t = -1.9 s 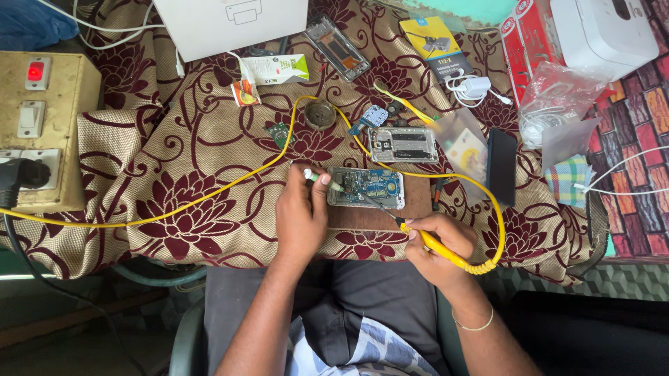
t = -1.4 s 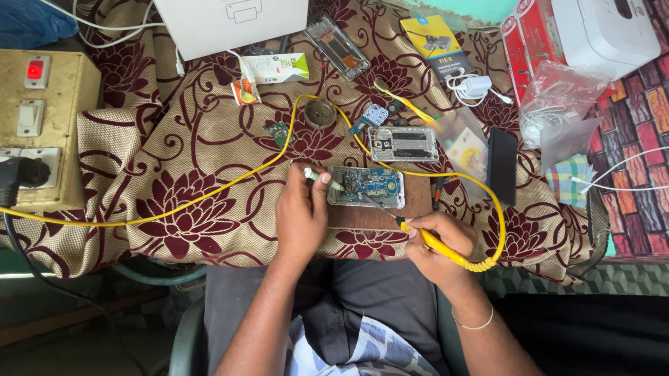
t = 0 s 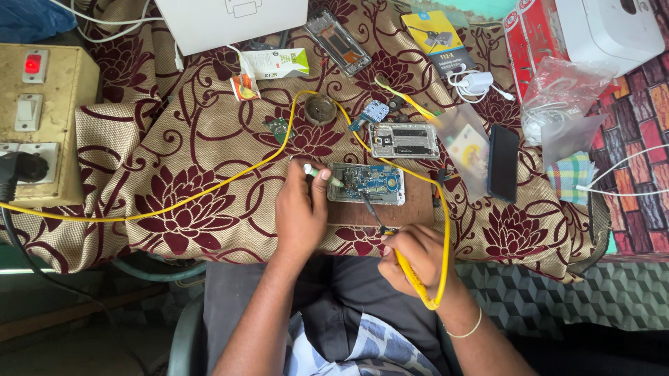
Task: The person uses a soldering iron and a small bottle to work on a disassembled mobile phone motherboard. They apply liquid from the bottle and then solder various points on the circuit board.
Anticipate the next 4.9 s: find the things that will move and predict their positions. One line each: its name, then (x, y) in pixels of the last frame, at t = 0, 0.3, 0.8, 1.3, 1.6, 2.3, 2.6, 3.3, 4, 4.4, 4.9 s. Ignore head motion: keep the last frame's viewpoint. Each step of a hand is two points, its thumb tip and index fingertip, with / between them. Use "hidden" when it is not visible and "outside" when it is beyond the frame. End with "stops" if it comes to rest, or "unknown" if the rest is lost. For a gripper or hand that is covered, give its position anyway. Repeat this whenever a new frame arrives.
yellow soldering iron: (398, 255) (412, 246) (417, 243) (416, 242) (416, 243) (416, 243) (419, 242) (442, 234) (423, 240) (416, 245) (412, 245)
right hand: (393, 249)/(395, 246) (403, 237)/(405, 233) (409, 234)/(410, 231) (408, 234)/(409, 232) (408, 234)/(409, 232) (406, 234)/(409, 233) (411, 233)/(412, 229) (432, 224)/(431, 219) (413, 230)/(415, 226) (407, 234)/(410, 232) (406, 234)/(408, 231)

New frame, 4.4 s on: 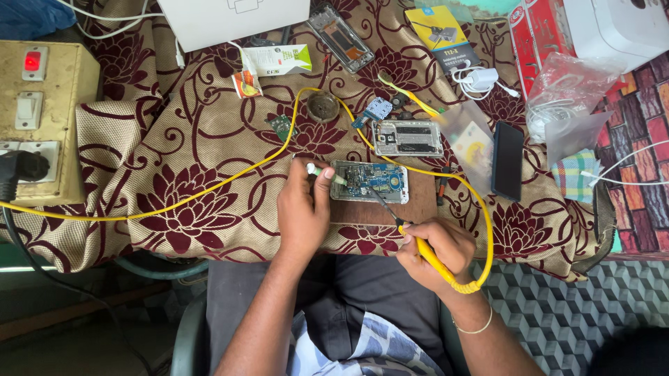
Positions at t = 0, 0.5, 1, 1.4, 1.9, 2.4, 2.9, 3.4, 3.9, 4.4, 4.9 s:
yellow soldering iron: (419, 242) (415, 243) (413, 244) (426, 238) (422, 240) (419, 244) (413, 246) (405, 252) (402, 252) (376, 263) (380, 264)
right hand: (411, 232)/(413, 230) (409, 232)/(411, 229) (409, 235)/(410, 231) (419, 227)/(421, 224) (413, 230)/(417, 227) (412, 233)/(414, 232) (407, 237)/(409, 233) (399, 239)/(398, 235) (395, 244)/(396, 237) (364, 261)/(374, 259) (369, 257)/(378, 262)

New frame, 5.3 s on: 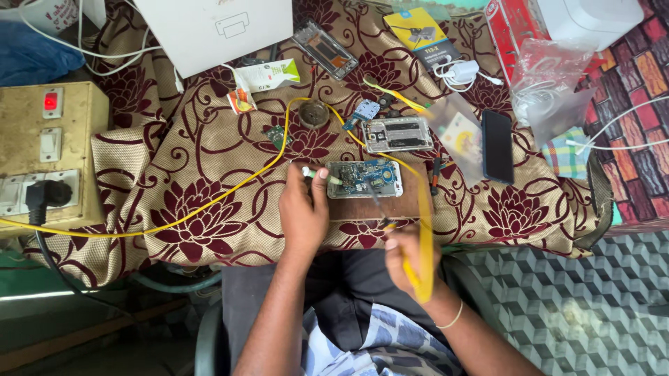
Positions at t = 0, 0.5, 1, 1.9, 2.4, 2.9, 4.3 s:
yellow soldering iron: (398, 249) (393, 238) (396, 242) (386, 255) (379, 258) (376, 258) (413, 240)
right hand: (390, 240)/(390, 232) (385, 234)/(386, 226) (389, 238)/(390, 232) (380, 253)/(379, 243) (369, 255)/(376, 253) (365, 255)/(374, 255) (409, 238)/(405, 228)

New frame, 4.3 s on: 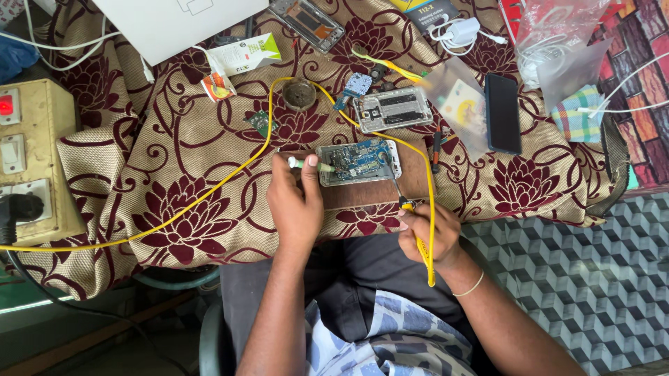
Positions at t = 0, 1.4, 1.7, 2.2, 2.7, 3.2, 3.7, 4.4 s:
yellow soldering iron: (414, 223) (435, 216) (447, 212) (460, 195) stops
right hand: (409, 222)/(405, 212) (432, 205)/(432, 201) (442, 197)/(441, 197) (463, 183)/(458, 184) stops

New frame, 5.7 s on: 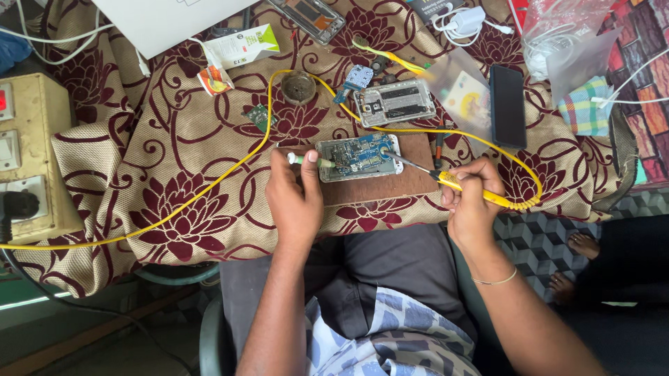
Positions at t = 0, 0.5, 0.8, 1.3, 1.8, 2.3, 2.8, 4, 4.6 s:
yellow soldering iron: (462, 187) (469, 165) (461, 107) (447, 105) (436, 132) (433, 139) (431, 141) (430, 148) (440, 148)
right hand: (463, 174)/(461, 176) (477, 151)/(469, 152) (463, 108)/(458, 96) (447, 100)/(439, 105) (426, 130)/(422, 125) (421, 137)/(419, 132) (419, 139)/(418, 132) (417, 145)/(416, 139) (428, 143)/(427, 139)

